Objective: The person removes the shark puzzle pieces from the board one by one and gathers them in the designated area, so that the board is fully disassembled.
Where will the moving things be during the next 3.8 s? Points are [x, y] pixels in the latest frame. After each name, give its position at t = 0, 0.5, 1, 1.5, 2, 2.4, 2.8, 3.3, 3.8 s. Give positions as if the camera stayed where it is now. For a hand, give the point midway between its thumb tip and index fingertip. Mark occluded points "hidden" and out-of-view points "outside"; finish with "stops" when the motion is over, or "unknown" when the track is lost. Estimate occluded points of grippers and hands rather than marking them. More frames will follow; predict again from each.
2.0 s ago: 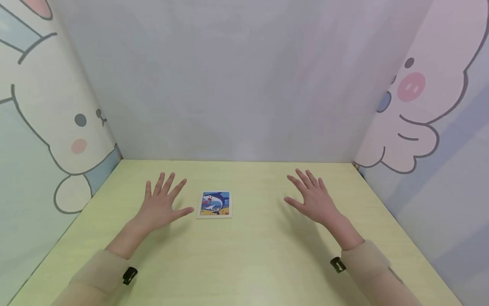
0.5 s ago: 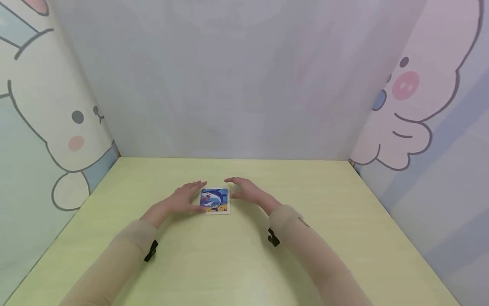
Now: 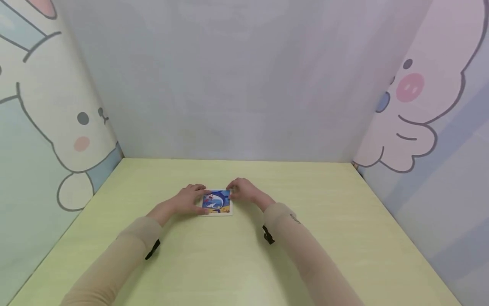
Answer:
light blue corner puzzle piece: [226, 194] [226, 194] [227, 194] [226, 192] [226, 191] [231, 185] [242, 180] [259, 179] [272, 185]
right hand: [227, 195] [228, 196] [228, 196] [228, 193] [228, 190] [233, 184] [244, 179] [262, 178] [275, 184]

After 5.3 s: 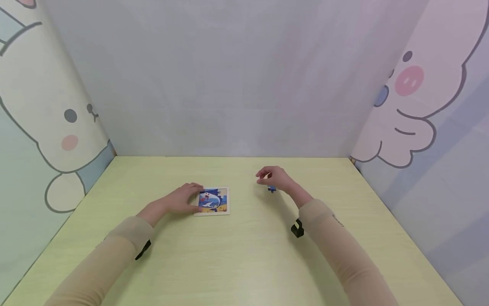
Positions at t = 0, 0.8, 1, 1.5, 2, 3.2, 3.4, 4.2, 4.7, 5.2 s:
dark blue edge puzzle piece: [213, 192] [213, 192] [213, 192] [213, 192] [213, 192] [213, 192] [213, 192] [214, 189] [222, 185] [241, 182]
right hand: [258, 181] [226, 186] [220, 190] [216, 196] [216, 196] [216, 193] [216, 193] [215, 190] [225, 184] [244, 182]

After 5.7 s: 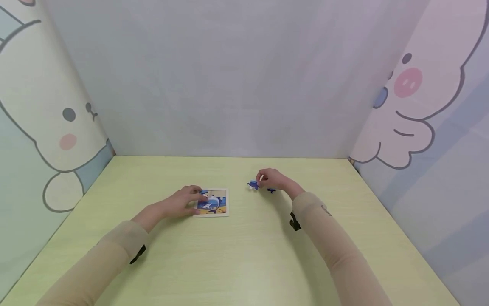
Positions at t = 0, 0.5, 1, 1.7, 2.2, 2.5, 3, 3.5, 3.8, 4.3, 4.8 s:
right hand: [258, 185] [260, 186] [256, 182] [235, 180] [216, 187] [211, 193] [207, 197] [206, 199] [206, 199] [205, 197] [202, 194]

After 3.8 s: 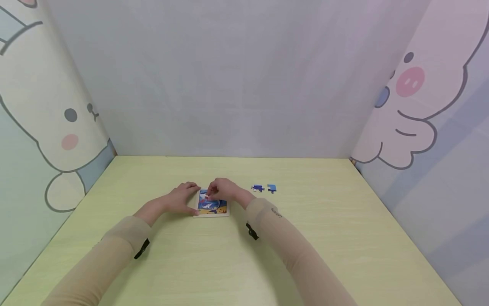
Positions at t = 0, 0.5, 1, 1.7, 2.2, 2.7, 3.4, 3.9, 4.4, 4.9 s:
blue and white corner puzzle piece: [204, 193] [203, 192] [204, 192] [206, 192] [218, 189] [235, 184] [241, 185] stops
right hand: [206, 199] [205, 197] [203, 194] [206, 193] [219, 190] [237, 186] [245, 189] [239, 191] [229, 194] [224, 200]

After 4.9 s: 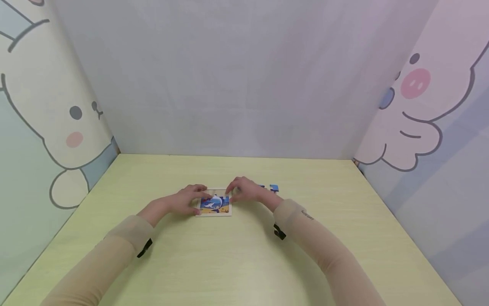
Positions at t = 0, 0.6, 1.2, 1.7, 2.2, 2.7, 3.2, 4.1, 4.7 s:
blue patterned side puzzle piece: [225, 201] [225, 201] [224, 198] [233, 194] [253, 191] [268, 195] [276, 199] stops
right hand: [226, 199] [226, 202] [226, 197] [236, 193] [256, 190] [273, 195] [280, 199] [266, 193] [241, 190]

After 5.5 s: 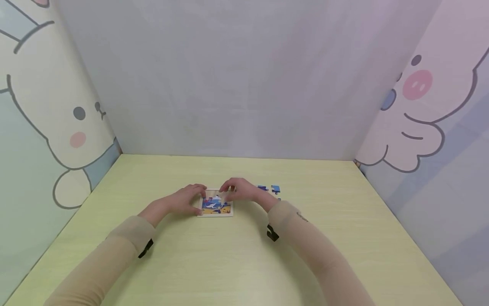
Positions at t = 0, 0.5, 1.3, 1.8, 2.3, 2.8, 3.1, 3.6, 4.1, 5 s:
light blue and white shark-belly puzzle piece: [217, 201] [217, 201] [217, 200] [218, 197] [229, 193] [246, 190] [253, 193] [261, 200] stops
right hand: [221, 198] [216, 201] [216, 198] [217, 193] [229, 189] [246, 186] [255, 189] [262, 196] [262, 198] [256, 191]

